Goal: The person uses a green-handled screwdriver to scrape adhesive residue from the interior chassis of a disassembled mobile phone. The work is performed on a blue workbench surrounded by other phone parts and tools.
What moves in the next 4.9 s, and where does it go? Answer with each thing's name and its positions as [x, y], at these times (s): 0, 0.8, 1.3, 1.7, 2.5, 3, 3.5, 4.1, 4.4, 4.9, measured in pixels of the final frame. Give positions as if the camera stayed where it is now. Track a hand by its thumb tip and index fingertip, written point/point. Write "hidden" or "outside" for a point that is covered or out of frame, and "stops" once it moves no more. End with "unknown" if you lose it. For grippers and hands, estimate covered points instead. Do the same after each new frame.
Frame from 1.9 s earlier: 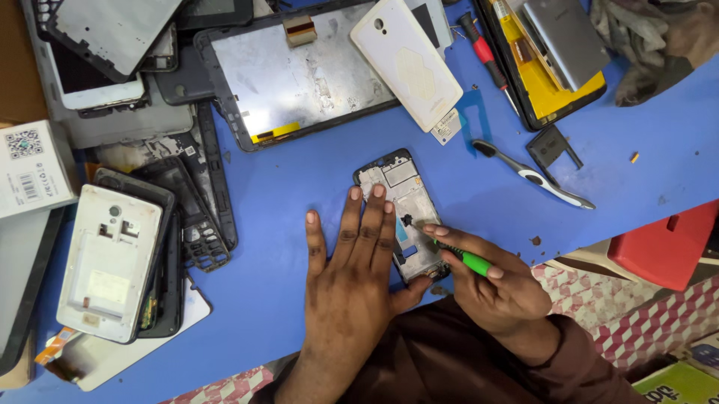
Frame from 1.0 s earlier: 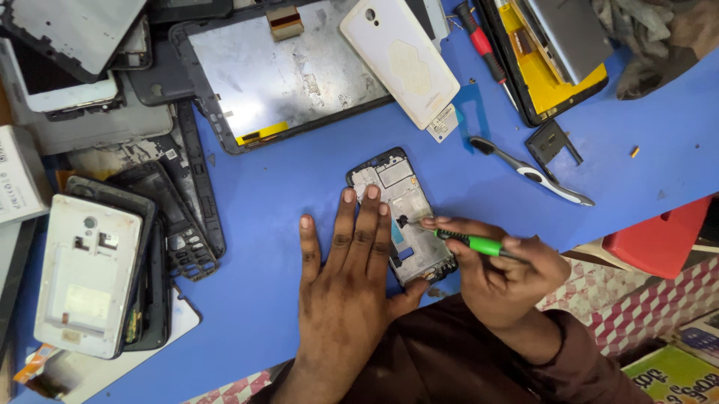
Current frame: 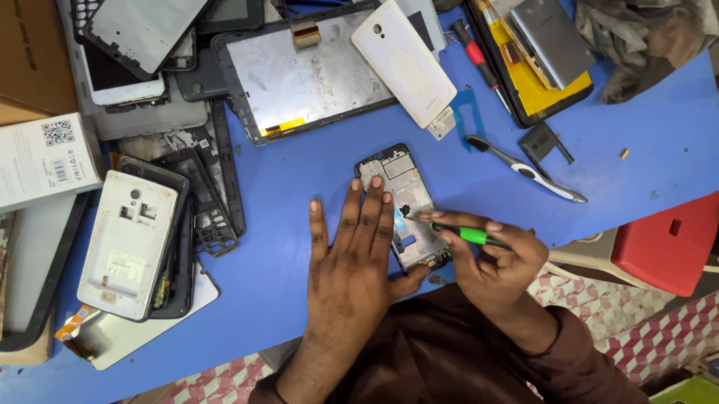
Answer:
green-handled screwdriver: [463, 232] [437, 244] [453, 245] [441, 250] [441, 247] [441, 245] [444, 235] [487, 200] [495, 205] [494, 208]
disassembled phone chassis with blue strip: [404, 210] [399, 203] [400, 202] [402, 203] [399, 201] [398, 199] [399, 203] [408, 215] [411, 226] [415, 232]
left hand: [428, 270]/[384, 198] [421, 264]/[382, 192] [424, 263]/[382, 191] [423, 264]/[383, 197] [423, 261]/[383, 196] [420, 258]/[382, 194] [419, 255]/[382, 194] [424, 273]/[386, 203] [413, 290]/[397, 213] [413, 287]/[393, 215]
right hand: [448, 233]/[489, 219] [427, 244]/[427, 248] [437, 245]/[430, 224] [429, 241]/[430, 241] [448, 260]/[423, 224] [438, 250]/[421, 221] [435, 233]/[460, 228] [481, 200]/[530, 166] [487, 205]/[557, 157] [482, 217]/[548, 164]

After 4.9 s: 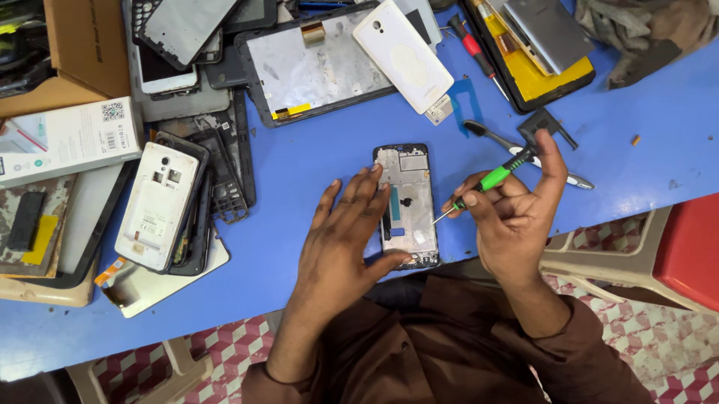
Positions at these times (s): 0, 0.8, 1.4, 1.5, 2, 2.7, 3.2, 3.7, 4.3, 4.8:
green-handled screwdriver: [485, 185] [481, 194] [469, 225] [470, 222] [451, 226] [450, 235] [454, 235] [448, 232] [465, 244] [453, 229]
disassembled phone chassis with blue strip: [407, 205] [409, 219] [395, 219] [395, 219] [389, 212] [389, 209] [391, 210] [391, 211] [391, 209] [396, 212]
left hand: [405, 260]/[385, 187] [414, 253]/[382, 201] [416, 288]/[371, 198] [403, 301]/[371, 196] [412, 277]/[364, 187] [411, 264]/[363, 185] [413, 267]/[364, 185] [409, 270]/[368, 187] [410, 262]/[369, 185] [415, 266]/[373, 189]
right hand: [472, 192]/[537, 141] [463, 195]/[521, 154] [451, 233]/[508, 186] [449, 230]/[508, 185] [435, 226]/[476, 185] [450, 266]/[462, 215] [449, 259]/[463, 220] [441, 240]/[456, 208] [456, 245]/[452, 221] [440, 248]/[457, 216]

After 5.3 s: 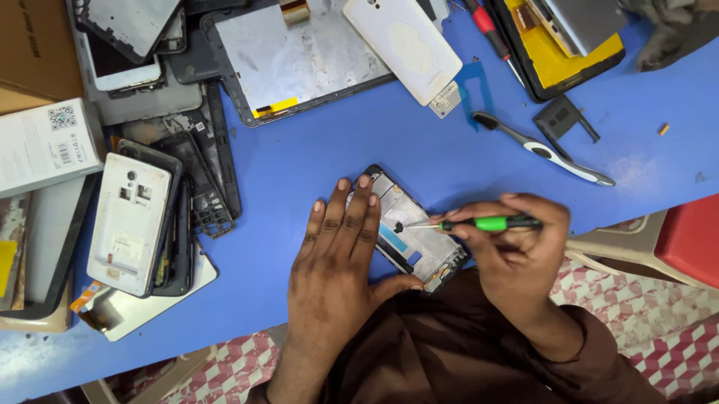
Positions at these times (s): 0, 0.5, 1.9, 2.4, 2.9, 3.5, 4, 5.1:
green-handled screwdriver: [476, 223] [466, 242] [454, 282] [465, 230] [472, 222] [465, 235] [455, 242] [459, 235]
disassembled phone chassis with blue strip: [403, 228] [401, 228] [393, 216] [396, 218] [400, 225] [395, 223] [393, 220] [394, 216]
left hand: [421, 287]/[368, 197] [423, 286]/[370, 197] [408, 277]/[368, 186] stops
right hand: [466, 224]/[509, 198] [454, 242]/[497, 220] [464, 293]/[431, 255] [453, 225]/[499, 204] [466, 217]/[517, 178] [456, 230]/[512, 204] [443, 239]/[488, 224] [449, 236]/[495, 231]

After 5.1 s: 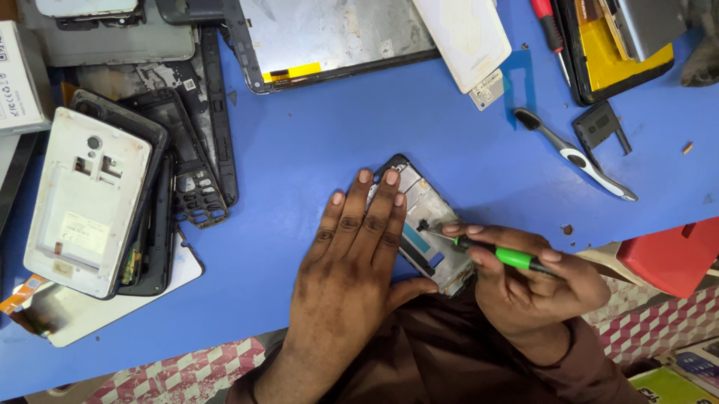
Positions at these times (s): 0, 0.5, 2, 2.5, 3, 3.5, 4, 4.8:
green-handled screwdriver: [498, 254] [519, 242] [476, 255] [447, 210] [442, 191] [444, 192] stops
right hand: [483, 251]/[544, 255] [510, 233]/[569, 225] [462, 249]/[533, 234] [423, 220]/[484, 176] [422, 218]/[467, 144] [422, 212]/[466, 139] [422, 212]/[465, 141] [428, 214]/[476, 143]

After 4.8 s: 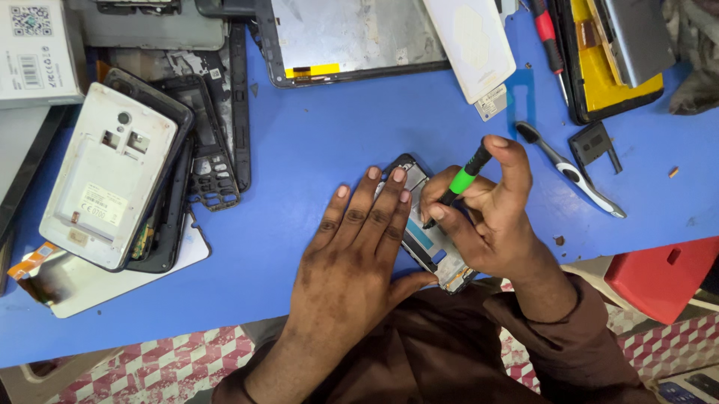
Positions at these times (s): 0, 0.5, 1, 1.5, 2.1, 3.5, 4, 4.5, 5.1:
green-handled screwdriver: [457, 186] [540, 198] [538, 226] [549, 242] [540, 255] [529, 243] [533, 239] [528, 236] [531, 245]
disassembled phone chassis with blue strip: [429, 222] [432, 227] [448, 243] [458, 229] [455, 229] stops
left hand: [434, 283]/[404, 193] [435, 284]/[400, 197] [448, 273]/[394, 236] [436, 284]/[415, 214] [447, 271]/[410, 211] stops
right hand: [434, 207]/[488, 136] [488, 203]/[612, 177] [505, 231]/[604, 213] [509, 239]/[635, 229] [500, 248]/[601, 244] [490, 234]/[575, 230] [499, 234]/[575, 219] [493, 234]/[573, 217] [495, 236]/[571, 230]

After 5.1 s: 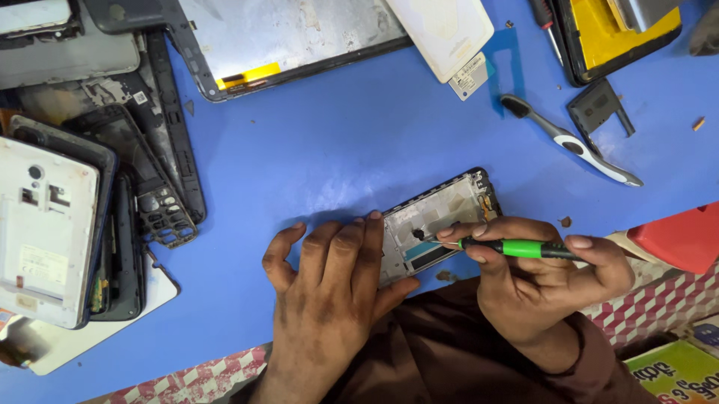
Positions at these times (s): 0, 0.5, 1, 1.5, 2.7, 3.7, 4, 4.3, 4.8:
green-handled screwdriver: [508, 247] [504, 246] [504, 245] [525, 255] [479, 299] [470, 314] [466, 318] [466, 314] [473, 297]
disassembled phone chassis with blue strip: [421, 231] [419, 230] [421, 236] [423, 244] [418, 247] [418, 233] stops
left hand: [417, 283]/[370, 220] [413, 281]/[371, 217] [416, 286]/[375, 221] [419, 291]/[366, 232] [421, 300]/[377, 228] [419, 292]/[396, 221] stops
right hand: [470, 237]/[550, 229] [470, 237]/[535, 225] [477, 234]/[556, 233] [522, 245]/[586, 251] [461, 298]/[505, 303] [462, 293]/[464, 279] [447, 287]/[445, 272] [445, 285]/[447, 271] [472, 289]/[465, 260]

